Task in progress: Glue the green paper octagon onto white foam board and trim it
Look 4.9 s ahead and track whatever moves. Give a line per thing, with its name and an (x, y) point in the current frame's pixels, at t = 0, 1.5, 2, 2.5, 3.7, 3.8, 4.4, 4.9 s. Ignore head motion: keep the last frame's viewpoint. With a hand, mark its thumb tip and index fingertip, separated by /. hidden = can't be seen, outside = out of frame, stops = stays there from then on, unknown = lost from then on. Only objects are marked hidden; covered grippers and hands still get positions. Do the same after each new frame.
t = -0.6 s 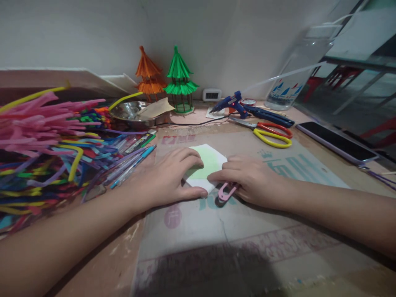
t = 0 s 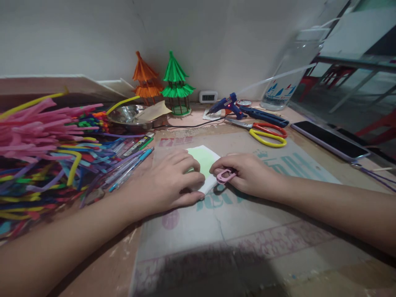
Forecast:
pink craft knife: (225, 177) (243, 143) (230, 150) (231, 152) (228, 159) (228, 159) (234, 154) (238, 148)
left hand: (203, 196)/(198, 184) (192, 182)/(186, 184) (199, 195)/(202, 187) (194, 184)/(190, 183) (210, 231)/(222, 202) (218, 230)/(231, 223) (201, 191)/(214, 176) (187, 172)/(198, 168)
right hand: (222, 174)/(211, 176) (224, 146)/(233, 155) (222, 153)/(228, 162) (221, 153)/(229, 164) (221, 160)/(208, 152) (222, 159)/(208, 153) (224, 152)/(222, 162) (227, 148)/(228, 153)

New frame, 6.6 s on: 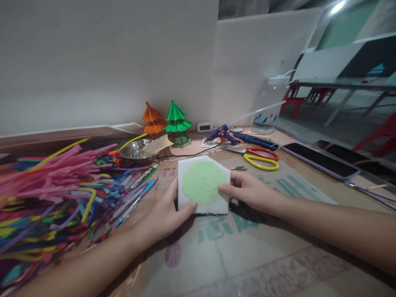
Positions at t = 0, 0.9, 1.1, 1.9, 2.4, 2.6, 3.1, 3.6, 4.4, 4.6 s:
white foam board with green paper octagon: (204, 185) (208, 203) (209, 204) (216, 200) (208, 202) (205, 202) stops
left hand: (195, 200)/(193, 175) (186, 198)/(198, 202) (188, 202)/(201, 202) (202, 211)/(202, 215) (208, 228)/(207, 208) (206, 225)/(202, 208) (202, 215)/(200, 208) (207, 214)/(201, 207) (206, 213)/(201, 207) (201, 210)/(204, 203)
right hand: (213, 189)/(212, 190) (214, 180)/(209, 187) (213, 180)/(209, 186) (220, 178)/(217, 169) (217, 187)/(211, 181) (216, 189)/(209, 183) (216, 191)/(208, 184) (216, 191)/(209, 184) (205, 207)/(206, 202) (216, 184)/(214, 185)

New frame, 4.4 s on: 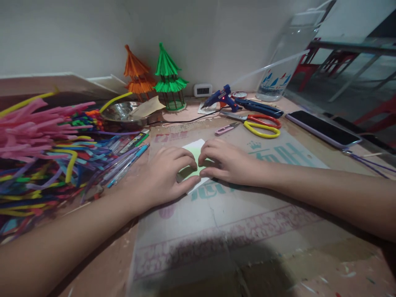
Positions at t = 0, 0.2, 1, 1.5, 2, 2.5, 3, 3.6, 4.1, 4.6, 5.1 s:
blue hot glue gun: (220, 97) (220, 97) (220, 97) (220, 97) (222, 97) (225, 82) (252, 138) (230, 159) (230, 162) (227, 167) (228, 163)
left hand: (200, 176)/(195, 171) (196, 173)/(198, 167) (196, 177)/(205, 175) (198, 176)/(207, 175) (194, 177)/(211, 175) (192, 172)/(206, 171) (194, 171)/(199, 158) (189, 164)/(195, 161) stops
right hand: (199, 171)/(201, 166) (212, 149)/(210, 150) (210, 170)/(208, 167) (205, 166)/(204, 165) (234, 101)/(237, 94) (221, 95)/(225, 95) (239, 160)/(240, 160) (218, 182)/(219, 175) (217, 183)/(215, 172) (217, 189)/(223, 178) unknown

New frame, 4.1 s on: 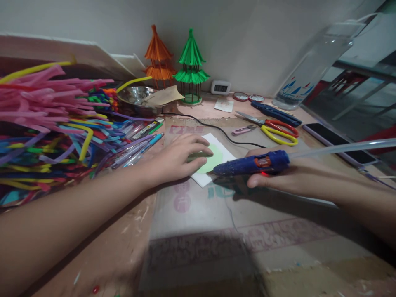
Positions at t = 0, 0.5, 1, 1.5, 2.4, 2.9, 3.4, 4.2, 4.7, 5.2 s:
blue hot glue gun: (255, 164) (253, 168) (257, 165) (261, 162) hidden hidden hidden (281, 117) (241, 87) (242, 97)
left hand: (207, 160)/(211, 157) (207, 159)/(212, 158) (207, 160)/(212, 158) (212, 171)/(211, 158) (210, 169)/(211, 158) (210, 169)/(211, 157) (210, 169)/(210, 157) (209, 163)/(211, 158) (212, 192)/(213, 156) (205, 177)/(212, 145)
right hand: (241, 183)/(233, 172) (240, 190)/(243, 179) unknown

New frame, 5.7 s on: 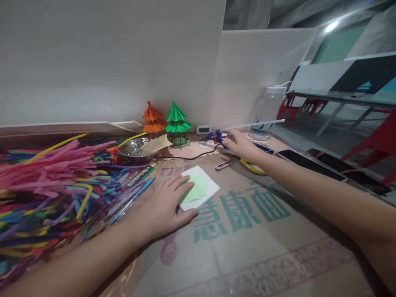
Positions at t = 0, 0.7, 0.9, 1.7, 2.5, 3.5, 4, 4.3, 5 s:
blue hot glue gun: (216, 136) (208, 134) (210, 134) (213, 139) stops
left hand: (195, 210)/(193, 185) (195, 211)/(193, 185) (195, 210)/(194, 185) (197, 215)/(196, 187) (197, 216)/(192, 202) (196, 214)/(191, 209) (195, 213)/(195, 206) stops
right hand: (222, 142)/(221, 133) (207, 142)/(209, 139) (209, 143)/(210, 141) (223, 154)/(222, 154) (210, 198)/(200, 200) (211, 196)/(203, 201) (214, 190)/(206, 192) (215, 198)/(208, 202) (217, 198)/(212, 201)

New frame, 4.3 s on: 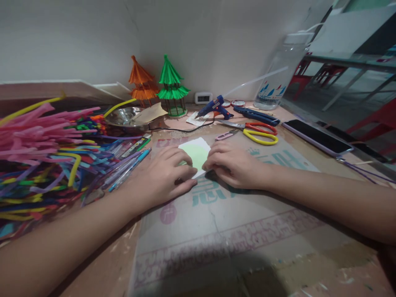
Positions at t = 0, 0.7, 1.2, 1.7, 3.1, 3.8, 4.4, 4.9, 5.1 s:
left hand: (194, 182)/(193, 176) (195, 181)/(193, 176) (194, 181)/(190, 174) (186, 163)/(185, 166) (187, 173)/(188, 176) (195, 171)/(194, 175) (188, 177)/(188, 187) (208, 192)/(186, 191) (209, 190)/(189, 193)
right hand: (215, 167)/(207, 171) (217, 167)/(211, 170) (219, 157)/(214, 157) (220, 142)/(220, 146) (209, 196)/(188, 178) (207, 170)/(194, 165) (211, 194)/(188, 186) (204, 191)/(203, 188) (201, 194)/(200, 196)

